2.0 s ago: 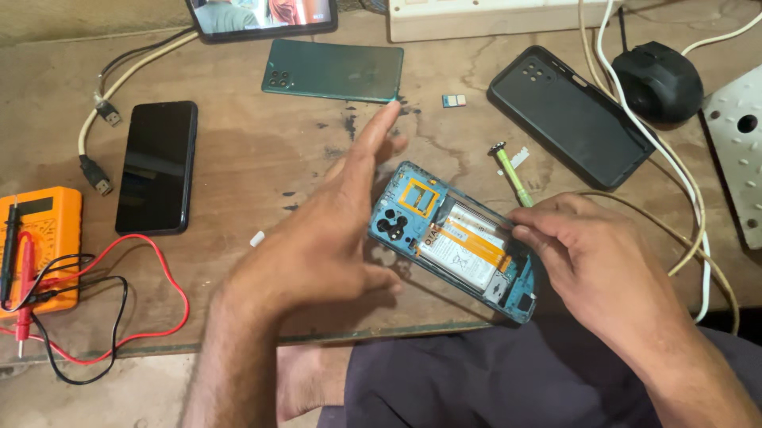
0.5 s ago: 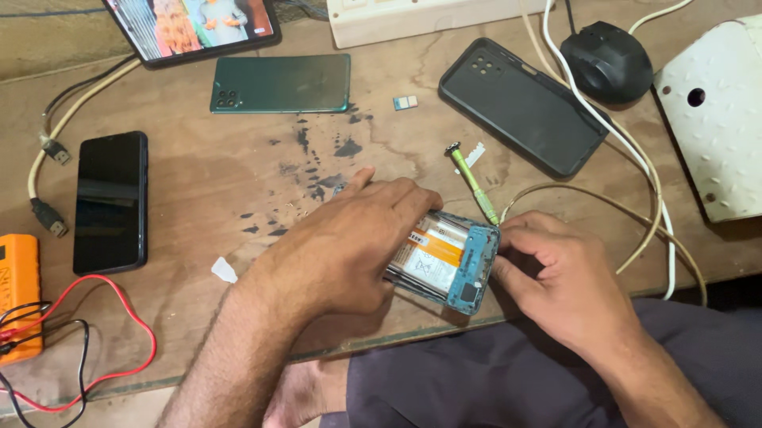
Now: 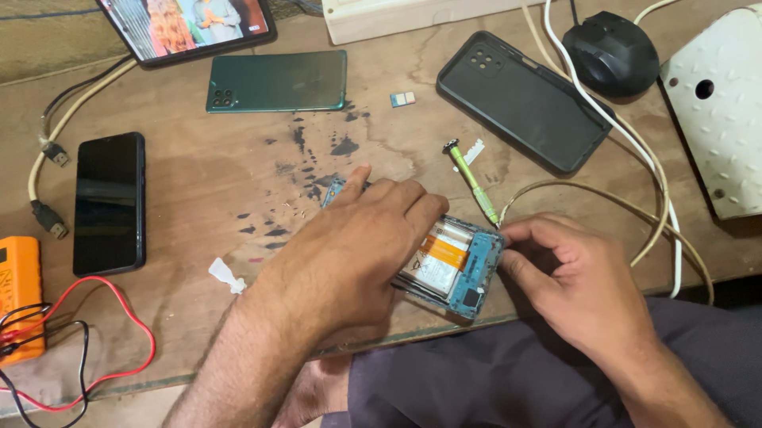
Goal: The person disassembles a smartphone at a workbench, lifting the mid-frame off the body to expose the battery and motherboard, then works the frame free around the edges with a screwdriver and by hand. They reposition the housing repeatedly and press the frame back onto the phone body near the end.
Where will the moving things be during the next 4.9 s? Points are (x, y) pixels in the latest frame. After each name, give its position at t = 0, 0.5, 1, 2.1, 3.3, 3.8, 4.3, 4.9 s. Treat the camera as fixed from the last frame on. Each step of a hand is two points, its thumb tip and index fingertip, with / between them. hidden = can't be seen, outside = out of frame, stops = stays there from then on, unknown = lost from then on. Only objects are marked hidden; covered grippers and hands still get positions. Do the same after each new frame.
teal phone mid-frame: (417, 250) (414, 250) (403, 249) (394, 252) (394, 258) (395, 256) (422, 251) (415, 258)
left hand: (378, 281)/(439, 212) (401, 285)/(444, 216) (380, 289)/(434, 205) (371, 285)/(411, 212) (365, 294)/(410, 223) (369, 288)/(413, 223) (414, 292)/(448, 225) (399, 299)/(451, 225)
right hand: (506, 258)/(503, 234) (506, 262)/(496, 237) (501, 263)/(497, 246) (520, 248)/(513, 239) (493, 265)/(494, 250) (533, 238)/(523, 226) (508, 323)/(506, 222) (484, 343)/(505, 243)

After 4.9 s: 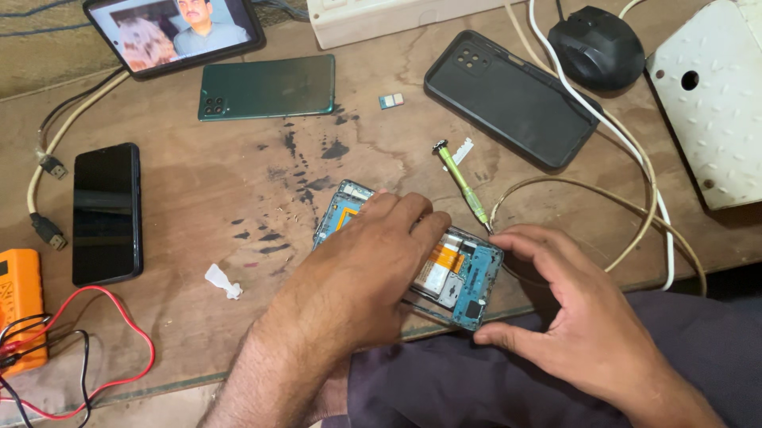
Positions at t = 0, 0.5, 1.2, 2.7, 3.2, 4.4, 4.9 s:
teal phone mid-frame: (411, 258) (413, 250) (406, 243) (410, 249) (409, 253) (405, 249) (399, 248)
phone body with exposed battery: (419, 256) (419, 256) (419, 256) (419, 256) (419, 256) (413, 249) (402, 248)
left hand: (395, 299)/(444, 224) (385, 286)/(448, 221) (376, 276)/(447, 217) (387, 278)/(448, 216) (379, 293)/(446, 221) (377, 285)/(446, 220) (378, 284)/(447, 216)
right hand: (482, 340)/(499, 240) (478, 336)/(495, 241) (492, 303)/(500, 239) (484, 317)/(494, 241) (486, 317)/(492, 246) (488, 275)/(489, 246) (488, 257)/(488, 239)

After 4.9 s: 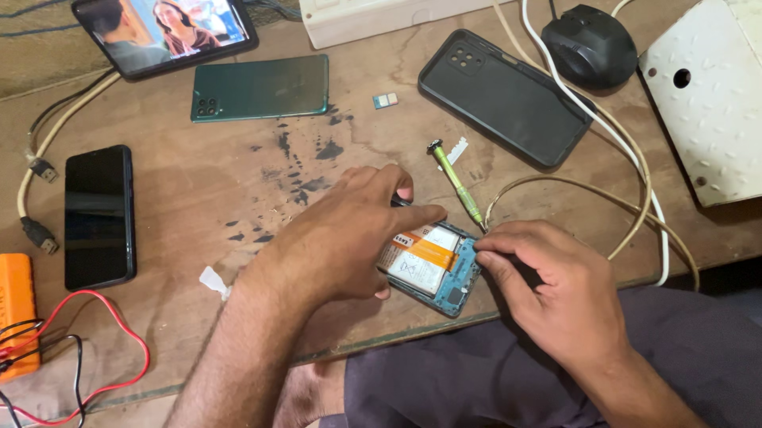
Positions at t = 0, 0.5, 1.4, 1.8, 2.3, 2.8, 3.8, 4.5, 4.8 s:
teal phone mid-frame: (395, 247) (396, 244) (402, 237) (410, 236) (391, 240) (394, 249) (424, 258) (437, 276) (439, 285)
phone body with exposed battery: (398, 248) (398, 245) (403, 240) (411, 238) (394, 244) (391, 252) (420, 260) (427, 278) (429, 282)
left hand: (375, 284)/(443, 215) (357, 247)/(357, 170) (399, 255)/(335, 195) (345, 182)/(349, 199) (301, 219)/(313, 211) (321, 247)/(319, 238) (444, 277)/(433, 235) (398, 297)/(421, 245) (411, 305)/(421, 268)
right hand: (484, 255)/(484, 238) (447, 311)/(478, 205) (455, 311)/(484, 214) (458, 306)/(491, 208) (475, 233)/(467, 206) (493, 260)/(481, 230) (467, 269)/(471, 226) (455, 273)/(477, 234) (447, 288)/(474, 252)

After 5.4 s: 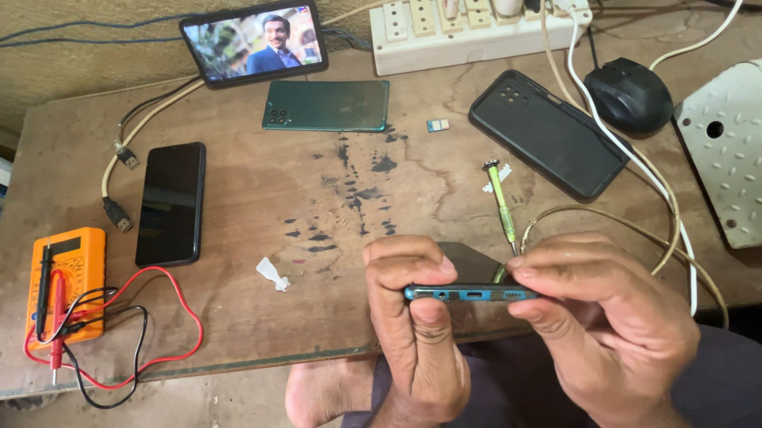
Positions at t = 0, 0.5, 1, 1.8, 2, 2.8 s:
teal phone mid-frame: (472, 292) (489, 288) (492, 297) (446, 282) (443, 285) (439, 270)
phone body with exposed battery: (472, 279) (489, 277) (492, 286) (446, 274) (440, 275) (439, 263)
left hand: (434, 306)/(446, 280) (467, 295)/(468, 266) (469, 302)/(482, 281) (404, 288)/(403, 247) (405, 293)/(401, 251) (361, 274)/(353, 233)
right hand: (513, 302)/(533, 278) (495, 291)/(518, 263) (498, 299)/(520, 271) (460, 292)/(476, 270) (453, 301)/(469, 273) (473, 283)/(482, 260)

